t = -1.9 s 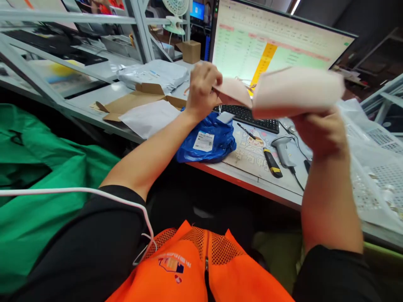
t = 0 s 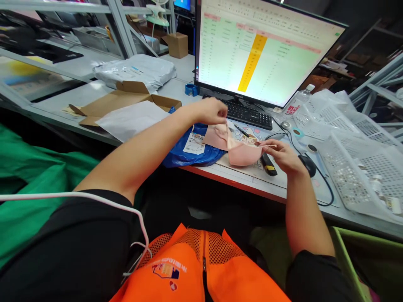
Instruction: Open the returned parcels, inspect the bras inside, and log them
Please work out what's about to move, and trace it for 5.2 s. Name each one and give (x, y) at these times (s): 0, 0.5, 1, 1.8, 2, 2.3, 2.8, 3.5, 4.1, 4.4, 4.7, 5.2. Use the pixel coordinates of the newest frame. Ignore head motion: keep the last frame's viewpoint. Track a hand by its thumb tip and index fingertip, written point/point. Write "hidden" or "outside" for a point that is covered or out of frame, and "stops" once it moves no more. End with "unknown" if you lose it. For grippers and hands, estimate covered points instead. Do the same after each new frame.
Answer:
pale pink bra: (232, 147) (235, 149) (236, 150) (237, 152) (239, 156) (247, 168) (297, 200) (254, 188) (297, 203) (282, 183) (234, 138) (219, 135)
left hand: (226, 121)/(223, 120) (215, 135)/(215, 123) (204, 146)/(206, 139) (221, 128)/(221, 117) (221, 137)/(227, 123) (224, 148)/(237, 138) (254, 168)/(251, 170) (224, 95)/(234, 122) (221, 160)/(226, 171) (221, 224)/(231, 186) (215, 94)/(216, 93) (208, 118)/(208, 108)
right hand: (261, 147)/(260, 147) (265, 155)/(262, 160) (252, 177)/(253, 158) (264, 156)/(264, 151) (262, 162)/(260, 157) (276, 162)/(271, 162) (350, 153)/(330, 145) (294, 154)/(281, 156) (350, 142)/(320, 137) (330, 133)/(300, 133) (286, 138)/(272, 142) (244, 150)/(247, 140)

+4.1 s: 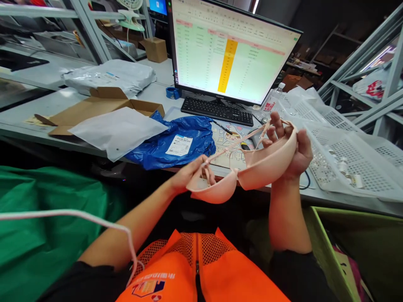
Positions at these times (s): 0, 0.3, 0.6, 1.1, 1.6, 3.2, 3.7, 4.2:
pale pink bra: (244, 174) (239, 165) (210, 135) (201, 137) (201, 127) stops
left hand: (200, 156)/(208, 167) (204, 215)/(212, 179) (189, 95)/(191, 94) (189, 119)/(189, 110) (193, 141)/(186, 123) (193, 146)/(194, 127) (198, 163)/(200, 150) (200, 213)/(218, 186)
right hand: (302, 127)/(281, 126) (291, 123)/(269, 125) (260, 131)/(250, 136) (227, 147)/(229, 137) (229, 209)/(229, 207) unknown

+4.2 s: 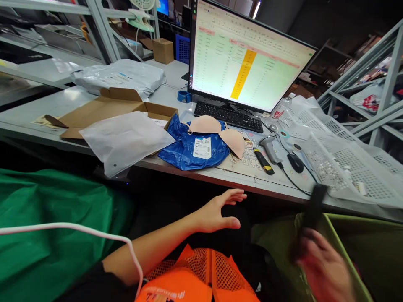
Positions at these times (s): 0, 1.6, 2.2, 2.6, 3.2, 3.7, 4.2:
black smartphone: hidden (230, 184) (240, 176) (245, 170) (235, 181) (258, 141) (279, 103)
left hand: (241, 223)/(247, 195) (222, 169)/(242, 179) outside/(279, 279) unknown

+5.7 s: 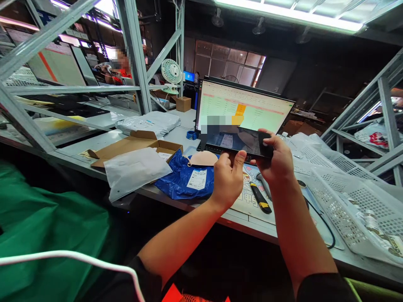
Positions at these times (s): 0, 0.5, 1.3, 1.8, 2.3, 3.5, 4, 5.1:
black smartphone: (239, 143) (237, 156) (220, 208) (220, 208) (224, 208) (222, 203) (222, 204) (220, 207)
left hand: (246, 149)/(242, 156) (228, 158)/(233, 158) (205, 203)/(218, 205) (206, 204)/(218, 209) (209, 205)/(219, 203) (215, 228)/(215, 194) (213, 227)/(215, 195) (212, 219)/(214, 198)
right hand: (264, 140)/(259, 130) (263, 157)/(257, 152) (226, 242)/(224, 206) (225, 245)/(225, 208) (228, 237)/(229, 210) (220, 223)/(226, 206) (216, 230)/(226, 208) (219, 234)/(225, 208)

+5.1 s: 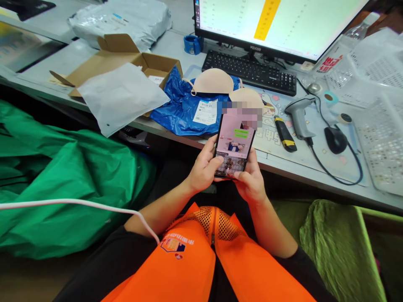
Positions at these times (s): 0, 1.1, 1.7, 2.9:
black smartphone: (235, 143) (236, 145) (238, 147) (220, 162)
left hand: (224, 157)/(226, 134) (224, 158)/(226, 137) (225, 160)/(226, 139) (199, 136)/(236, 153)
right hand: (232, 172)/(240, 145) (237, 163)/(241, 148) (244, 157)/(241, 148) (222, 182)/(231, 152)

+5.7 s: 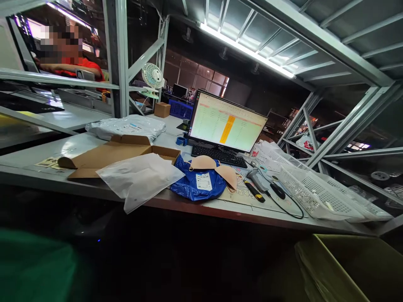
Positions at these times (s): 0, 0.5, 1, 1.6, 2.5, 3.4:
frosted white plastic bag: (140, 177) (140, 177) (140, 177) (150, 172) (203, 185) (203, 185)

